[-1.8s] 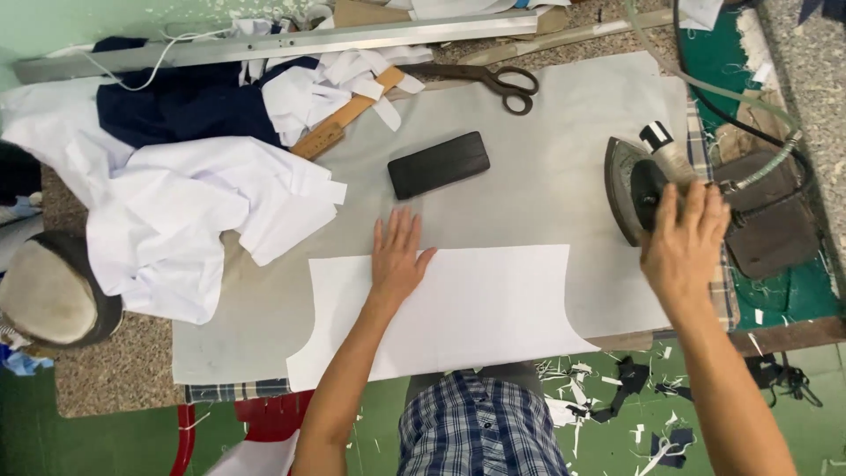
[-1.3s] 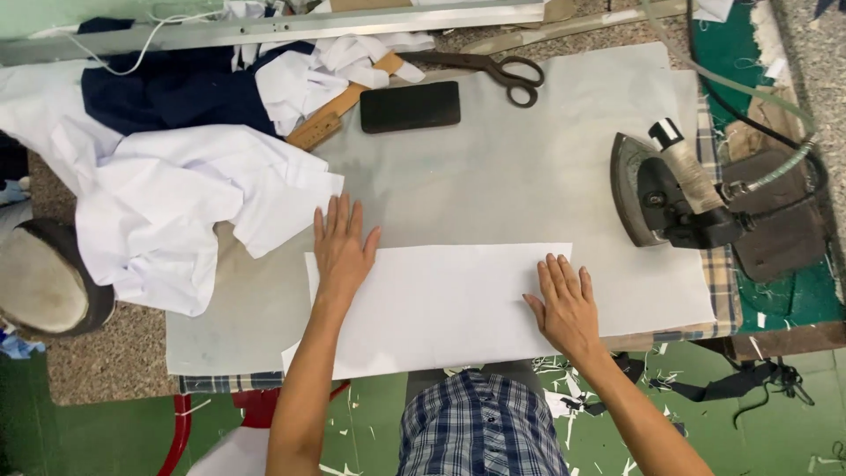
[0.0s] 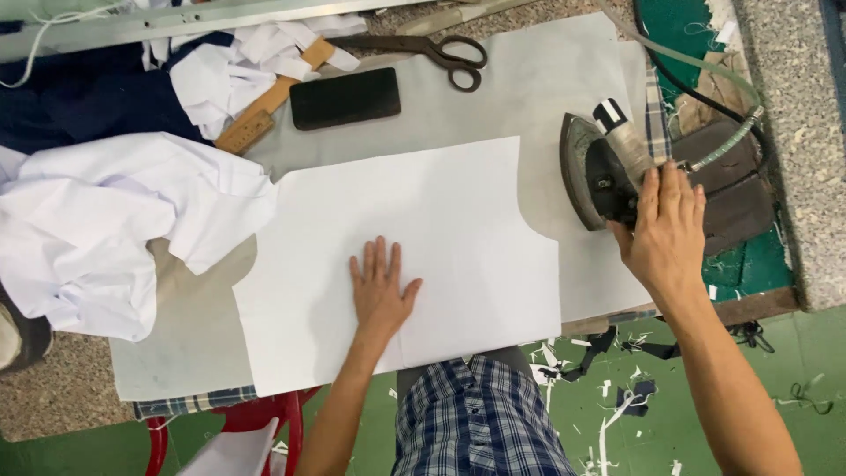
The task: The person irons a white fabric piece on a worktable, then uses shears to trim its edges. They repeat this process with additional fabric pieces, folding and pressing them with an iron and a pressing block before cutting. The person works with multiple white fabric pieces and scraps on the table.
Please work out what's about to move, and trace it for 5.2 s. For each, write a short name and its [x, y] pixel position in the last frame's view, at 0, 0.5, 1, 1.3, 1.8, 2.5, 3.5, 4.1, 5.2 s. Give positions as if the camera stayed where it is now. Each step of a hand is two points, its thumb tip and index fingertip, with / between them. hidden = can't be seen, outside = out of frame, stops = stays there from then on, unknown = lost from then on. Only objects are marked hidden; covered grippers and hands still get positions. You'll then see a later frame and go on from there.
steam iron with wrapped handle: [621, 172] [607, 176] [428, 333] [272, 336] [218, 282] [375, 363] [417, 269] [510, 268] [594, 205]
left hand: [421, 278]/[396, 244] [548, 328]/[538, 285] [302, 344]/[275, 323] [228, 362]/[186, 358] [220, 372]/[178, 366] [289, 333]/[246, 308] [309, 305]/[275, 277] [310, 303]/[277, 276] [306, 307]/[271, 282]
right hand: [608, 219]/[650, 173] [598, 149]/[609, 144] [400, 365]/[399, 329] [244, 379]/[238, 343] [177, 307]/[182, 277] [323, 378]/[353, 362] [377, 258]/[405, 259] [483, 245]/[514, 253] [575, 177]/[610, 177]

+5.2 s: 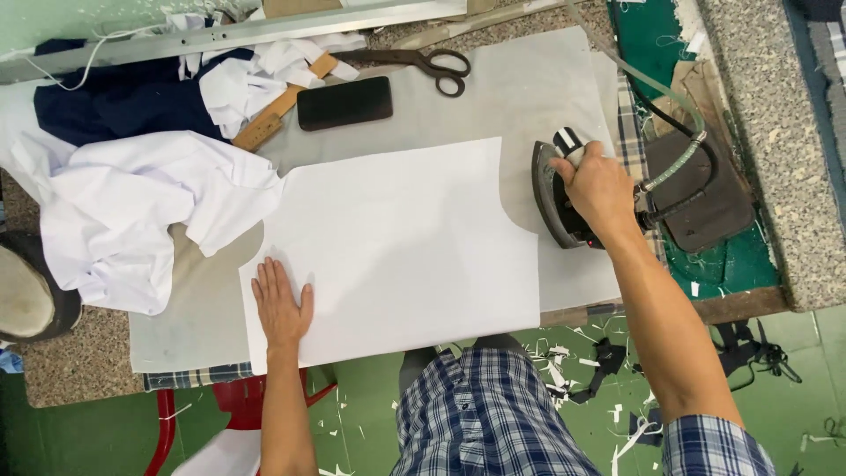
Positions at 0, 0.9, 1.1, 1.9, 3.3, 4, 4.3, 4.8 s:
steam iron with wrapped handle: [579, 193] [582, 165] [582, 165] [582, 165] [572, 171] [390, 309] [274, 319] [254, 322]
white fabric shirt panel: [394, 251] [386, 255] [385, 253] [384, 235] [376, 233] stops
left hand: [308, 285]/[277, 260] [313, 298]/[286, 276] [319, 293]/[296, 270] [312, 251]/[291, 229] [516, 315]/[515, 273] [291, 310]/[270, 286] [199, 338]/[172, 327] [173, 353]/[146, 338]
right hand: [553, 161]/[589, 162] [455, 287]/[465, 252] [448, 280]/[458, 246] [434, 236]/[457, 203] [548, 145]/[576, 125] [348, 334]/[355, 300] [227, 348]/[238, 317] [199, 338]/[225, 319]

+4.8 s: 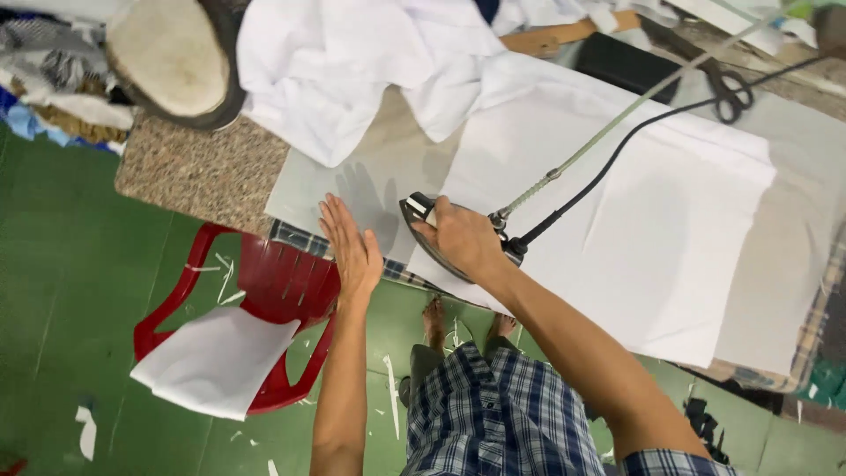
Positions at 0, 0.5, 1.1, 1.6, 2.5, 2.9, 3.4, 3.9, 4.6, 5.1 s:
steam iron with wrapped handle: [456, 238] [623, 285] [699, 300] [537, 198] [640, 183] [650, 176] [686, 218] [753, 278] [528, 217] [466, 236]
left hand: [370, 227]/[340, 197] [531, 228]/[512, 192] [534, 225]/[514, 191] [461, 199]/[441, 168] [538, 165]/[528, 127] unknown
right hand: [420, 228]/[446, 222] [616, 255]/[630, 266] [683, 283]/[697, 279] [507, 196]/[520, 184] [640, 146]/[656, 166] [650, 139]/[665, 156] [696, 179]/[705, 199] [778, 237]/[780, 262] [512, 182]/[526, 194] [443, 198]/[469, 216]

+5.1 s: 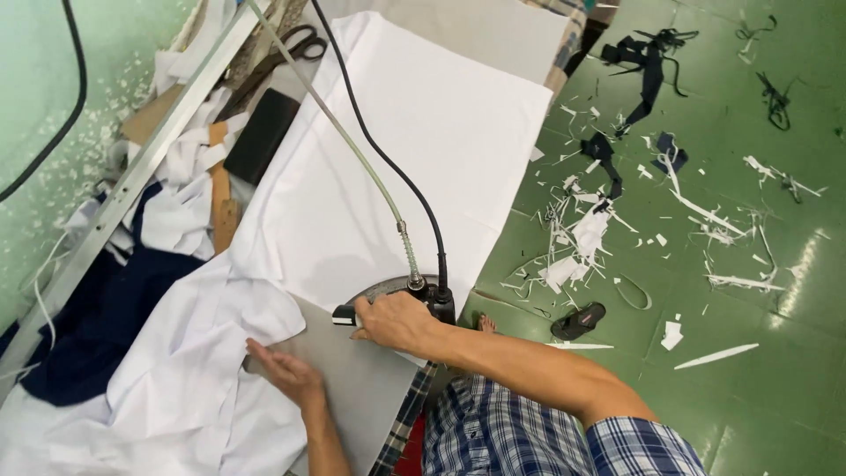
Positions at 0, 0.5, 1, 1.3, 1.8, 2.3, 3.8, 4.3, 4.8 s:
steam iron with wrapped handle: [394, 311] [428, 206] [470, 59] outside outside outside [469, 2] [428, 220] [371, 334]
white fabric shirt panel: [397, 178] [397, 178] [397, 178] [397, 178] [397, 178] [387, 178] [377, 170] stops
left hand: [273, 356]/[250, 343] [359, 272]/[327, 253] [388, 204]/[345, 205] [413, 212]/[372, 230] [407, 238]/[370, 257] [324, 221]/[296, 226] [439, 134]/[405, 150] [383, 331]/[358, 353] [377, 396]/[352, 429]
right hand: [351, 337]/[374, 310] [390, 207]/[412, 197] [423, 48]/[445, 47] outside outside [391, 96]/[379, 73] [466, 15]/[443, 7] [430, 253]/[413, 234] [372, 370]/[358, 344]

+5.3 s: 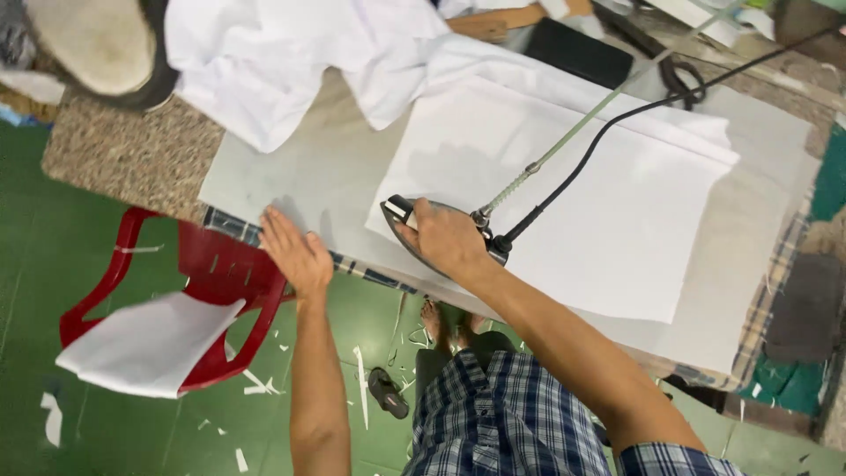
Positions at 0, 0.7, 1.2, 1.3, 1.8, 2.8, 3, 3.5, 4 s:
steam iron with wrapped handle: [439, 238] [680, 282] [706, 293] [709, 295] [723, 299] [760, 282] [660, 236] [610, 198] [749, 297]
black rectangular pressing block: [578, 54] [578, 54] [582, 64] [583, 64] [600, 40] [461, 180] [416, 150] [416, 153] [441, 164]
left hand: [310, 231]/[276, 209] [545, 85]/[552, 75] [588, 86]/[606, 49] [587, 82]/[603, 49] [594, 67]/[622, 18] [479, 203]/[476, 171] [440, 170]/[424, 143] [438, 168]/[423, 141] [460, 193]/[455, 157]
right hand: [400, 228]/[426, 219] [687, 246]/[696, 269] [726, 261]/[730, 284] [730, 263]/[735, 286] [744, 264]/[748, 286] [749, 253]/[769, 260] [653, 205]/[670, 210] [610, 156]/[620, 172] [773, 259]/[773, 282]

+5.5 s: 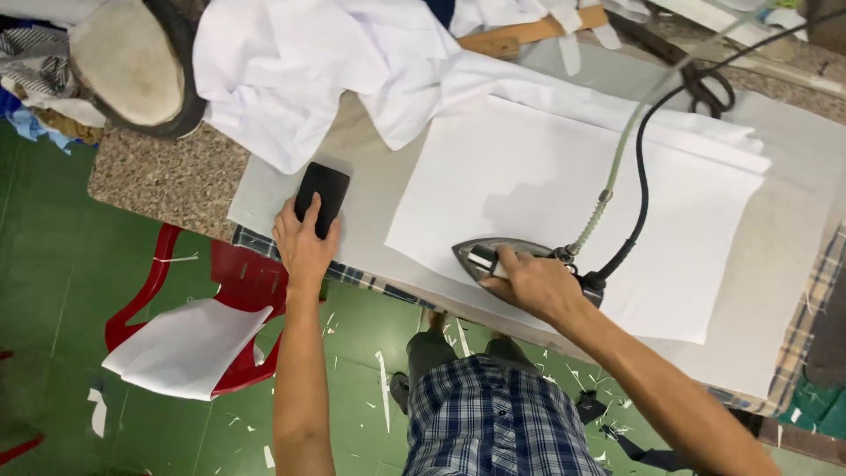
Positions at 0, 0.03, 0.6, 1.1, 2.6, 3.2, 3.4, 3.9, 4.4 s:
steam iron with wrapped handle: [522, 271] [508, 271] [435, 248] [615, 281] outside outside stops
white fabric shirt panel: [568, 205] [568, 205] [568, 205] [568, 205] [568, 205] [568, 205] [541, 209] [551, 233] [469, 196]
black rectangular pressing block: [320, 200] [310, 198] [304, 196] [499, 203] [818, 301] [845, 268] stops
left hand: [334, 218]/[318, 195] [326, 216]/[309, 193] [324, 215]/[306, 190] [491, 223]/[489, 193] [786, 310]/[768, 269] [694, 165]/[695, 141] [684, 165]/[685, 134] [634, 191]/[638, 192] [315, 164]/[301, 167]
right hand: [488, 282]/[502, 253] [474, 283]/[488, 254] [392, 249]/[417, 239] [602, 245]/[620, 264] outside [749, 306]/[780, 283] [758, 290]/[782, 274] [628, 275]/[638, 260] [651, 80]/[649, 70]

